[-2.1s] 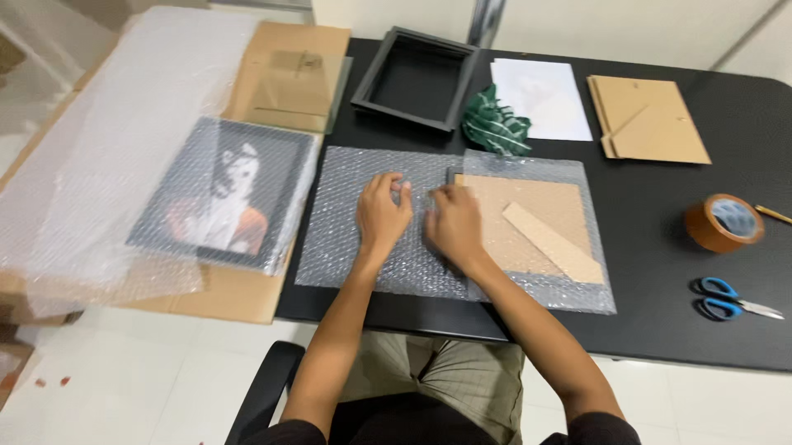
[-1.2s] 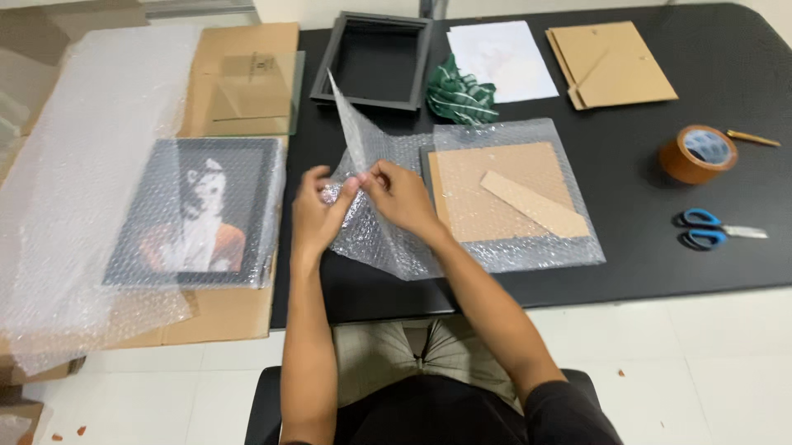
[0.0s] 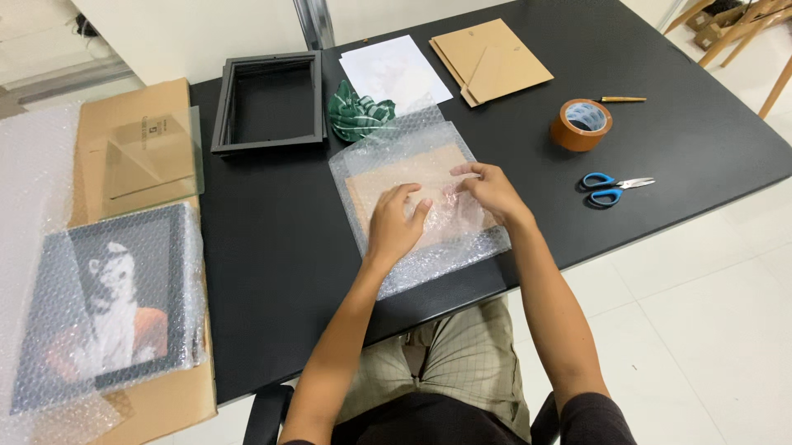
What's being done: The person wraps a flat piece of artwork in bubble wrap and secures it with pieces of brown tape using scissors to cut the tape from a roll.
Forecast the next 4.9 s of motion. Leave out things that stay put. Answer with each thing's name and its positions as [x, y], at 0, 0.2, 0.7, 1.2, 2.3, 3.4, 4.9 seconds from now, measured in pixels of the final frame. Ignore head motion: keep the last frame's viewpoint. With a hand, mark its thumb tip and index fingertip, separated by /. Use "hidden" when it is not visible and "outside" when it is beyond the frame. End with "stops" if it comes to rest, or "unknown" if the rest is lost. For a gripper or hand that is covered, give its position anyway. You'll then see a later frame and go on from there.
bubble wrap sheet: [418, 204] [419, 202] [410, 205] [414, 205] [419, 200] [422, 201] [385, 207]
picture frame with brown backing: [418, 201] [418, 201] [418, 201] [418, 201] [418, 201] [418, 201] [382, 205]
left hand: [428, 201]/[421, 188] [454, 204]/[432, 182] [419, 188]/[410, 181] [425, 193]/[422, 192] [470, 191]/[461, 184] [408, 196]/[398, 182] [402, 214]/[395, 183]
right hand: [460, 187]/[454, 173] [466, 163]/[452, 162] [424, 228]/[422, 200] [412, 235]/[413, 216] [452, 162]/[450, 165] [364, 119]/[375, 102] [439, 203]/[433, 188]

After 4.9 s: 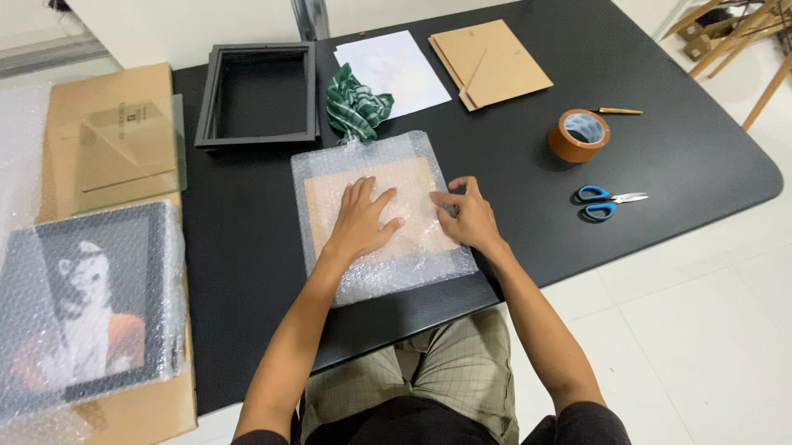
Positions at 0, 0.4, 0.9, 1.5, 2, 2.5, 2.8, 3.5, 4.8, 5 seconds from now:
roll of brown tape: [579, 135] [579, 135] [579, 135] [579, 135] [579, 135] [579, 135] [582, 135] [508, 201] [290, 174] [285, 175]
left hand: [401, 223]/[394, 191] [403, 222]/[396, 190] [409, 222]/[401, 190] [414, 203]/[413, 177] [413, 221]/[418, 188] [459, 200]/[447, 191] [535, 224]/[528, 211] [522, 224]/[516, 205] [312, 198]/[297, 176] [309, 198]/[293, 177]
right hand: [439, 214]/[433, 197] [434, 220]/[422, 209] [409, 236]/[408, 206] [409, 222]/[420, 194] [431, 200]/[429, 184] [487, 175]/[487, 166] [556, 165]/[575, 136] [513, 226]/[515, 216] [314, 180]/[308, 174] [305, 178]/[302, 174]

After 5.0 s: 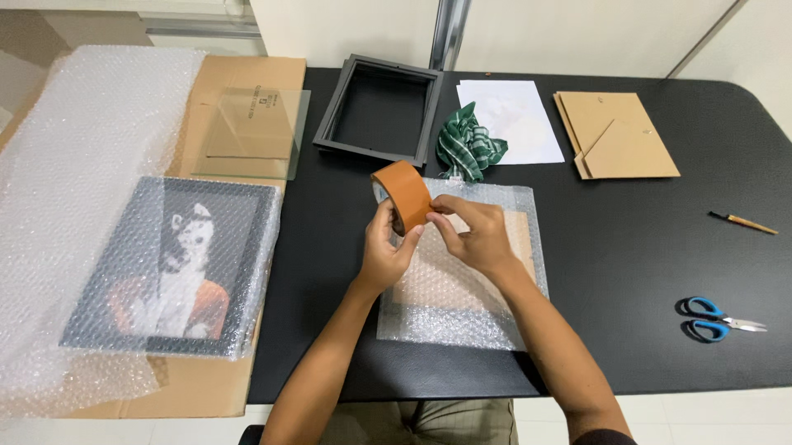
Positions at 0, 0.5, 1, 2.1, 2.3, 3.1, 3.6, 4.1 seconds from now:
right hand: [431, 210]/[430, 206] [425, 210]/[423, 202] [420, 212]/[415, 213] [428, 212]/[421, 210] [426, 212]/[421, 214] [437, 206]/[436, 210] [431, 216]/[439, 214] [433, 206]/[429, 203]

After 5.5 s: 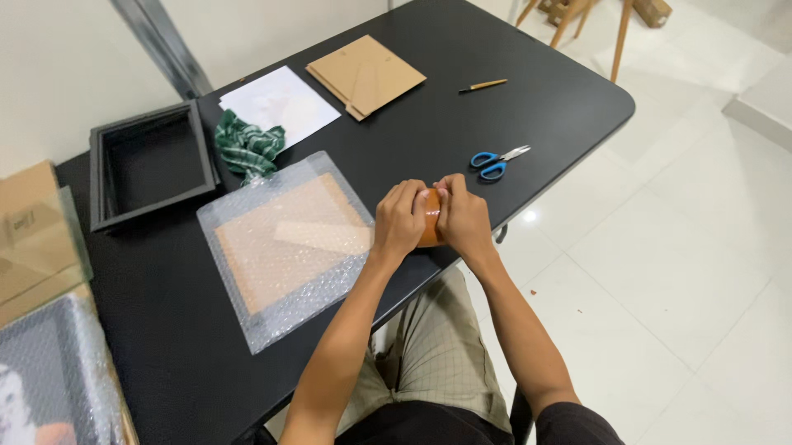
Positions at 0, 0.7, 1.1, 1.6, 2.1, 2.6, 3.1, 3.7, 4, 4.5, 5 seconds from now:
roll of brown tape: [428, 219] [443, 209] [441, 212] [441, 212] [440, 215] [441, 215] [442, 214] [414, 213] [408, 207] [405, 175] [404, 175]
blue-handled scissors: [499, 161] [500, 162] [500, 187] [507, 187] [483, 205] [478, 200] [481, 198] [434, 181] stops
strip of brown tape: hidden hidden hidden hidden hidden hidden hidden [369, 177] [355, 176] [340, 194] [335, 173]
left hand: [425, 189]/[425, 196] [444, 176]/[443, 182] [443, 179]/[441, 185] [444, 177]/[443, 182] [443, 210]/[442, 184] [444, 218]/[441, 187] [442, 221]/[440, 182] [399, 220]/[363, 184] [391, 213]/[350, 183] [344, 226]/[332, 198] [300, 250]/[279, 216]
right hand: [440, 188]/[442, 189] [479, 170]/[491, 165] [492, 193]/[509, 200] [519, 203]/[520, 184] [498, 218]/[493, 200] [492, 214]/[483, 205] [497, 209]/[491, 198] [441, 194]/[446, 183] [408, 215]/[411, 201] [360, 186]/[361, 171] [344, 170]/[342, 169]

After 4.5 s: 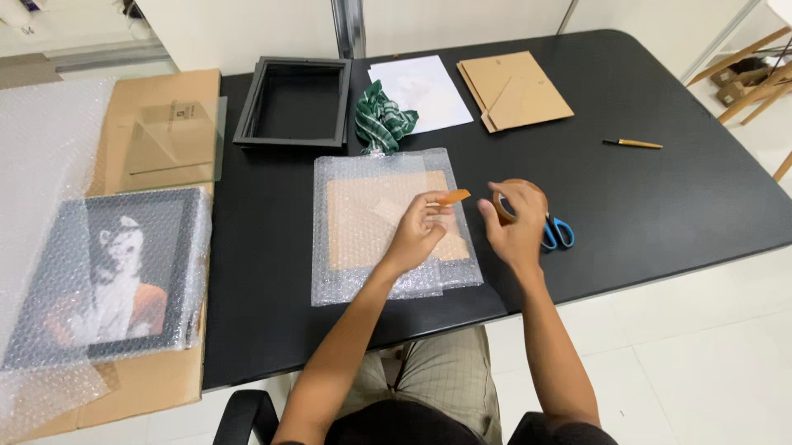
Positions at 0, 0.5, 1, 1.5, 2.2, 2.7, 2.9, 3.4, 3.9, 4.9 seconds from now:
roll of brown tape: [521, 204] [519, 203] [519, 203] [519, 203] [519, 203] [519, 203] [519, 203] [519, 203] [519, 203] [461, 168]
strip of brown tape: [454, 197] [459, 177] [449, 192] [450, 195] [458, 195] [441, 203] stops
left hand: [444, 228]/[445, 198] [395, 232]/[391, 194] [413, 241]/[403, 208] [417, 229]/[410, 201] [427, 231]/[426, 212] [429, 230]/[430, 211] [430, 232]/[428, 206] [430, 230]/[433, 207] [429, 229]/[432, 206] [426, 183]/[434, 168]
right hand: [480, 198]/[487, 185] [468, 177]/[467, 175] [459, 192]/[456, 190] [454, 197]/[455, 192] [464, 193]/[464, 188] [449, 203]/[449, 199] [448, 202]/[448, 198] [451, 206]/[450, 201] [453, 203]/[459, 185] [462, 186]/[475, 172]

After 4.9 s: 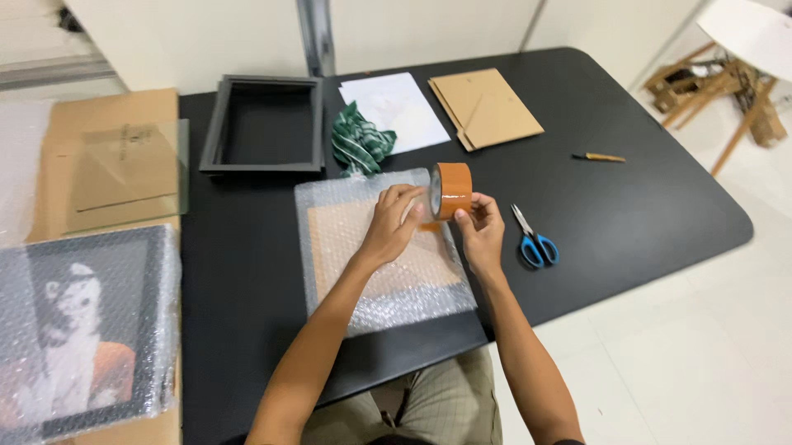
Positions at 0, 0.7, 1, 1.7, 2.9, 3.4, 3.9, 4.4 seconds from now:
roll of brown tape: [450, 190] [374, 152] [378, 158] [366, 176] [519, 268] [528, 272] stops
blue-handled scissors: [532, 240] [532, 240] [532, 240] [532, 240] [532, 240] [532, 240] [537, 238] [597, 273]
left hand: [420, 209]/[425, 193] [366, 181]/[347, 140] [372, 184]/[373, 155] [357, 168]/[356, 177] [522, 234]/[516, 239] [540, 244]/[537, 215] [537, 251]/[532, 253] [529, 276]/[532, 254]
right hand: [454, 209]/[466, 194] [386, 174]/[391, 139] [392, 179]/[403, 144] [377, 190]/[382, 163] [536, 244]/[534, 245] [541, 245]/[542, 249] [534, 251]/[544, 247] [604, 292]/[597, 269]

